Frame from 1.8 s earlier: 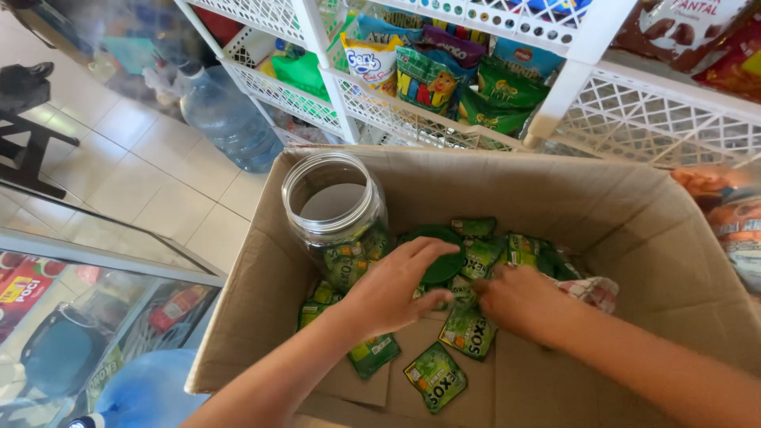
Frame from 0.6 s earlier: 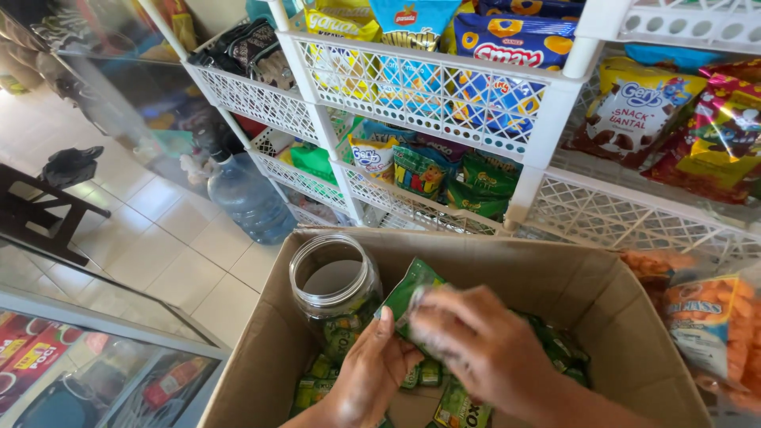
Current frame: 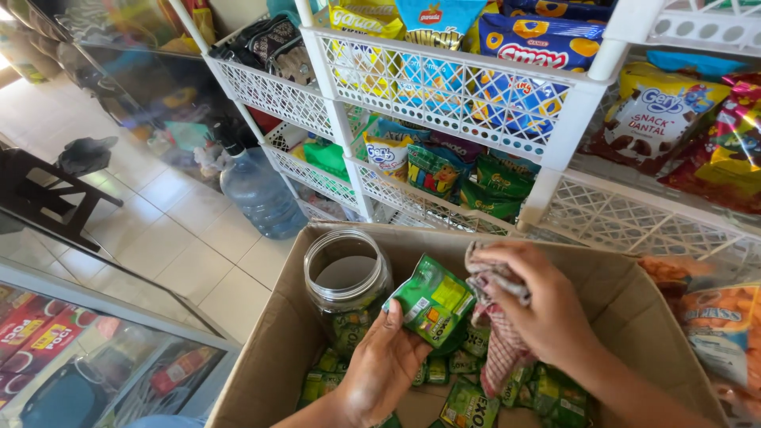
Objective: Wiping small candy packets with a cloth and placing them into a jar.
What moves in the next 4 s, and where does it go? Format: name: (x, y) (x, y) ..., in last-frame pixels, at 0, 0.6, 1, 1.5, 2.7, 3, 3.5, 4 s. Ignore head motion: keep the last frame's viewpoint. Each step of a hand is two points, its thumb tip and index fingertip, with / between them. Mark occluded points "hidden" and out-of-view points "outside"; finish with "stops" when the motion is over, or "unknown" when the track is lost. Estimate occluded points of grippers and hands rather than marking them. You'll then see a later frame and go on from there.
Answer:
red and white checkered cloth: (499, 315) (440, 358) (442, 347) (431, 358) (493, 345) (488, 327) (436, 364) (430, 355)
green Hexos candy packet: (432, 302) (425, 318) (430, 321) (436, 317) (412, 304) (412, 306) (422, 318) (432, 318)
left hand: (392, 300)/(424, 286) (399, 299)/(433, 292) (401, 306)/(436, 286) (389, 302)/(441, 291) (376, 295)/(411, 269) (373, 296)/(407, 273) (393, 299)/(432, 285) (395, 306)/(443, 292)
right hand: (485, 293)/(479, 260) (453, 387)/(426, 353) (447, 378)/(429, 338) (449, 387)/(423, 357) (473, 303)/(464, 279) (475, 298)/(467, 273) (440, 389)/(425, 354) (435, 377)/(418, 352)

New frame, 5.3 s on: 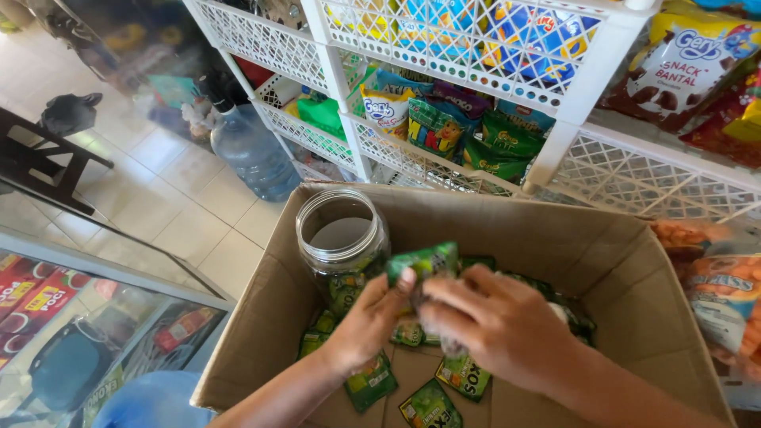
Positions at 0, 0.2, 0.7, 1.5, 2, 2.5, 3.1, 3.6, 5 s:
red and white checkered cloth: (442, 323) (475, 290) (475, 309) (572, 369) (592, 348) (574, 394) (558, 390) (482, 290) (437, 287)
green Hexos candy packet: (423, 269) (368, 226) (339, 211) (361, 265) (356, 267) (350, 271) stops
green Hexos candy packet: hidden hidden hidden hidden hidden (494, 334) (469, 336) (435, 296) (415, 273)
left hand: (408, 272)/(438, 281) (361, 225)/(373, 207) (327, 201)/(319, 180) (376, 257)/(366, 244) (349, 249)/(358, 235) (422, 309)/(432, 276) (422, 315)/(429, 273) (434, 325)/(445, 289) (413, 328)/(420, 247)
right hand: (445, 333)/(432, 317) (499, 297)/(464, 269) (495, 325)/(457, 288) (502, 308)/(482, 291) (516, 330)/(501, 318) (530, 363)/(497, 346) (501, 374)/(496, 345) (467, 307)/(449, 268) (441, 323)/(424, 291)

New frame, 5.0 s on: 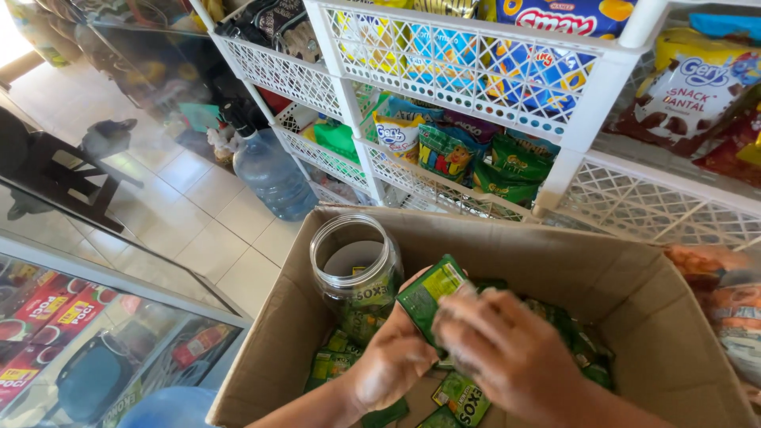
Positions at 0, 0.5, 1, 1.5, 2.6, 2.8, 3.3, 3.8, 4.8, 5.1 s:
red and white checkered cloth: (458, 315) (517, 307) (477, 299) (467, 310) (456, 342) (466, 310) (467, 317) (463, 319) (475, 331) (502, 344)
green Hexos candy packet: (435, 300) (437, 292) (435, 297) (431, 316) (436, 302) (429, 314) (430, 314) (390, 261) hidden hidden
left hand: (434, 356)/(440, 273) (403, 292)/(437, 276) (380, 275)/(433, 270) (412, 297)/(441, 270) (401, 293)/(434, 261) (408, 299)/(435, 294) (402, 292)/(439, 271) (393, 274)/(395, 250) (345, 256)/(346, 256) (365, 251)/(373, 228)
right hand: (462, 351)/(445, 319) (506, 278)/(492, 243) (475, 325)/(460, 289) (485, 340)/(451, 301) (437, 394)/(419, 365) (483, 333)/(449, 288) (484, 344)/(455, 288) (481, 345)/(448, 302) (489, 356)/(452, 310) (521, 357)/(480, 314)

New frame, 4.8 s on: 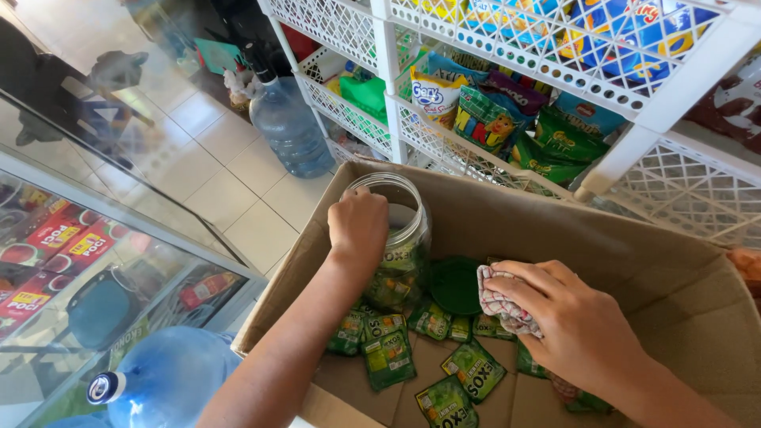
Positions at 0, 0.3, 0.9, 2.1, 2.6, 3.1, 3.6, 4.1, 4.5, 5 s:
red and white checkered cloth: (509, 303) (527, 320) (642, 368) (489, 312) (469, 303) (478, 300) (480, 293) (509, 291) (534, 325) (507, 280)
green Hexos candy packet: hidden hidden hidden (472, 270) (482, 266) (462, 258) (461, 262) (461, 265) (483, 265) (471, 260)
left hand: (371, 210)/(371, 211) (401, 205)/(414, 181) (471, 309)/(492, 288) (486, 335)/(491, 262) (443, 258)/(486, 241) (440, 251)/(466, 227) (443, 255)/(468, 226) (442, 251)/(468, 221) (457, 260)/(489, 221) (430, 230)/(482, 245)
right hand: (520, 330)/(488, 279) (546, 335)/(506, 287) (556, 353)/(543, 326) (499, 329)/(479, 271) (472, 337)/(459, 303) (473, 332)/(460, 272) (493, 327)/(462, 284) (509, 297)/(485, 256) (532, 265)/(514, 247) (512, 296)/(506, 265)

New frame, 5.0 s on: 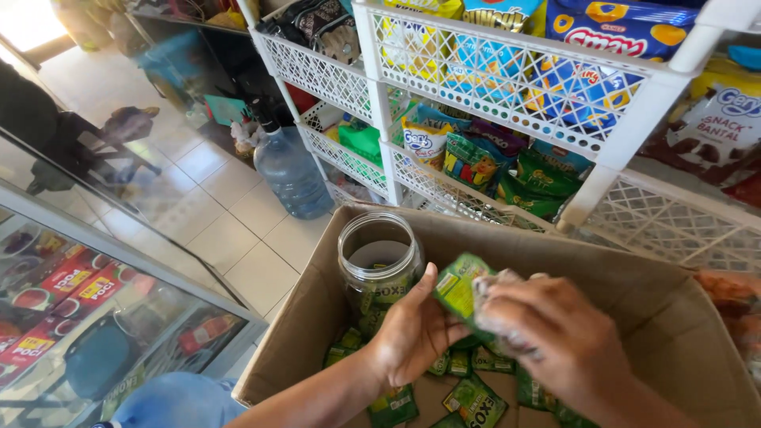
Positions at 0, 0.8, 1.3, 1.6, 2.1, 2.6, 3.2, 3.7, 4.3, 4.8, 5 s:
red and white checkered cloth: (502, 309) (506, 306) (502, 322) (510, 298) (515, 308) (500, 309) (537, 345) (501, 321) (472, 340) (473, 331) (496, 313)
green Hexos candy packet: (468, 292) (471, 293) (466, 289) (475, 301) (483, 309) (473, 305) (473, 295) (459, 302) (474, 306) (468, 298) (455, 304)
left hand: (429, 266)/(478, 279) (445, 290)/(455, 250) (442, 291)/(455, 251) (447, 296)/(462, 262) (444, 295)/(480, 276) (427, 284)/(474, 270) (455, 298)/(457, 272) (441, 282)/(476, 285) (435, 284)/(479, 268) (428, 278)/(475, 260) (426, 280)/(465, 255)
right hand: (508, 324)/(499, 295) (522, 332)/(496, 299) (521, 345)/(495, 312) (514, 327)/(494, 307) (502, 317)/(499, 289) (500, 332)/(489, 298) (506, 317)/(509, 283) (499, 335)/(497, 307) (478, 365)/(459, 337) (466, 374)/(448, 348) (499, 342)/(479, 303)

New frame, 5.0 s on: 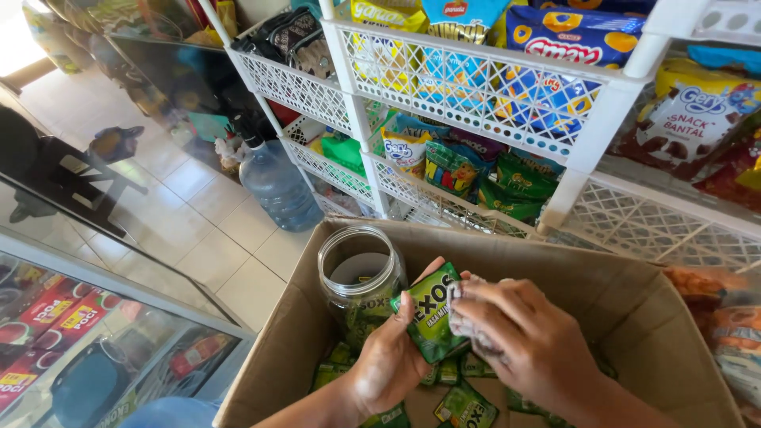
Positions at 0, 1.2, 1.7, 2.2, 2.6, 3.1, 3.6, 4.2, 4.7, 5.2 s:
red and white checkered cloth: (473, 319) (507, 356) (468, 317) (462, 319) (501, 326) (469, 320) (455, 340) (458, 332) (503, 337) (478, 331)
green Hexos candy packet: (433, 311) (447, 326) (434, 326) (446, 338) (432, 313) (438, 309) (442, 317) (434, 328) (413, 306) (432, 302)
left hand: (402, 290)/(441, 262) (413, 295)/(444, 274) (396, 296)/(445, 278) (412, 307)/(461, 297) (396, 294)/(438, 272) (403, 290)/(452, 295) (417, 304)/(447, 276) (400, 301)/(451, 281) (388, 299)/(407, 262) (397, 308)/(424, 262)
right hand: (477, 347)/(455, 310) (466, 333)/(463, 305) (465, 348)/(450, 324) (463, 336)/(459, 303) (487, 308)/(478, 286) (482, 339)/(468, 302) (468, 365)/(444, 330) (460, 352)/(438, 313) (486, 309)/(478, 276) (474, 341)/(472, 300)

